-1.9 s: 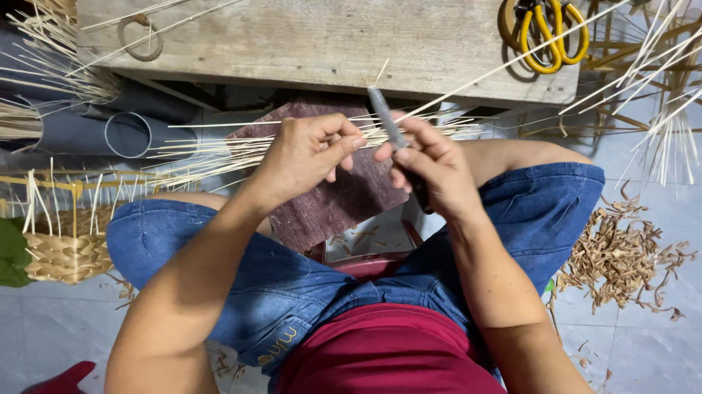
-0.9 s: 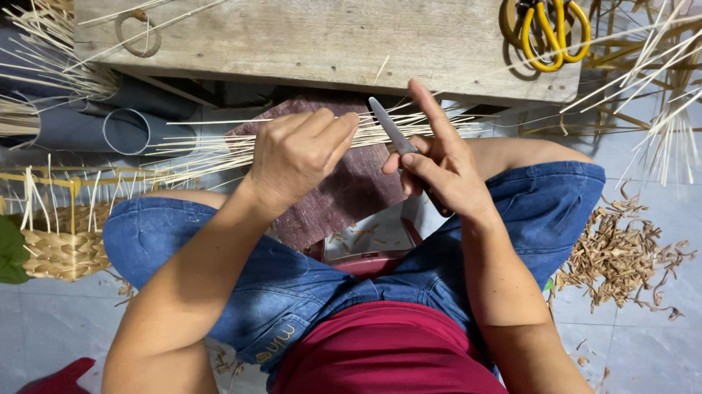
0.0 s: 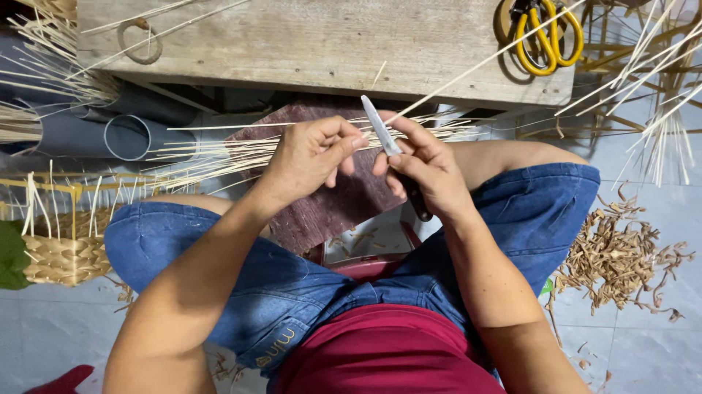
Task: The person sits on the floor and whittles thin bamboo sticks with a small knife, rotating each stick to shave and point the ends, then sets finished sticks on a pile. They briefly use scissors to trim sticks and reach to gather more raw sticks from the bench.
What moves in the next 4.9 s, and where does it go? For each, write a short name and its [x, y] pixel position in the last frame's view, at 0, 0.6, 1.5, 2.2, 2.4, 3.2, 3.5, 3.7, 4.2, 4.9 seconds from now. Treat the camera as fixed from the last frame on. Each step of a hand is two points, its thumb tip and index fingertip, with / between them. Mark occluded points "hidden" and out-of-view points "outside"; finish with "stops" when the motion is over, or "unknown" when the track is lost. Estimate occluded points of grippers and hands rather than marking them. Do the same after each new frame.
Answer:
small black-handled knife: [395, 156] [418, 152] [481, 121] [455, 138] [405, 150] [446, 129] [411, 145] [462, 121] [419, 135] [452, 128]
long thin bamboo stick: [466, 73] [464, 70] [464, 75] [464, 81] [466, 80] [451, 91] [455, 92] [482, 84] [477, 85] hidden
left hand: [360, 141]/[362, 146] [357, 139]/[360, 144] [347, 147]/[348, 155] [348, 146]/[348, 156] [345, 146]/[340, 138] [326, 157]/[321, 169] [317, 161]/[314, 169] [297, 155]/[297, 162] [319, 144]/[325, 146] [303, 150]/[305, 149]
right hand: [394, 160]/[385, 117] [420, 150]/[413, 99] [478, 118]/[473, 70] [456, 132]/[448, 83] [404, 150]/[393, 106] [441, 129]/[436, 86] [407, 145]/[399, 111] [461, 119]/[458, 80] [415, 134]/[409, 100] [459, 123]/[455, 84]

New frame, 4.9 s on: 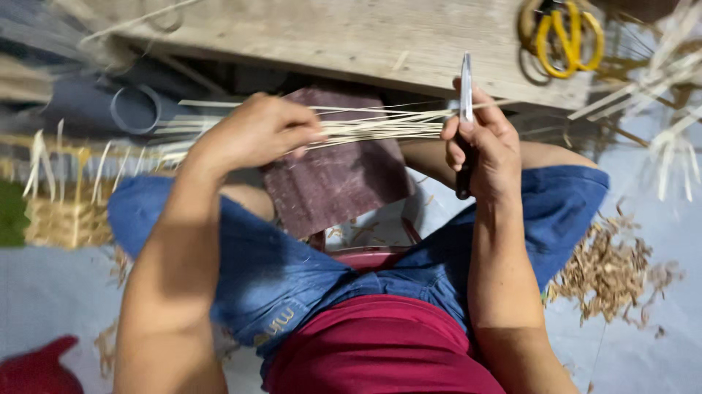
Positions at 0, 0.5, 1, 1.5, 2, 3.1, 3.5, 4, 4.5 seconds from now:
small black-handled knife: [465, 125] [605, 133] [593, 119] [576, 127] [572, 131] [558, 134] stops
left hand: [316, 133]/[318, 134] [293, 76]/[295, 83] [17, 73]/[12, 88] outside [0, 75]/outside outside/[8, 62] [51, 60]/[46, 57] outside outside
right hand: [473, 120]/[471, 81] [630, 109]/[627, 99] [592, 122]/[603, 94] [575, 127]/[582, 103] [570, 131]/[577, 107] [556, 134]/[561, 113] stops

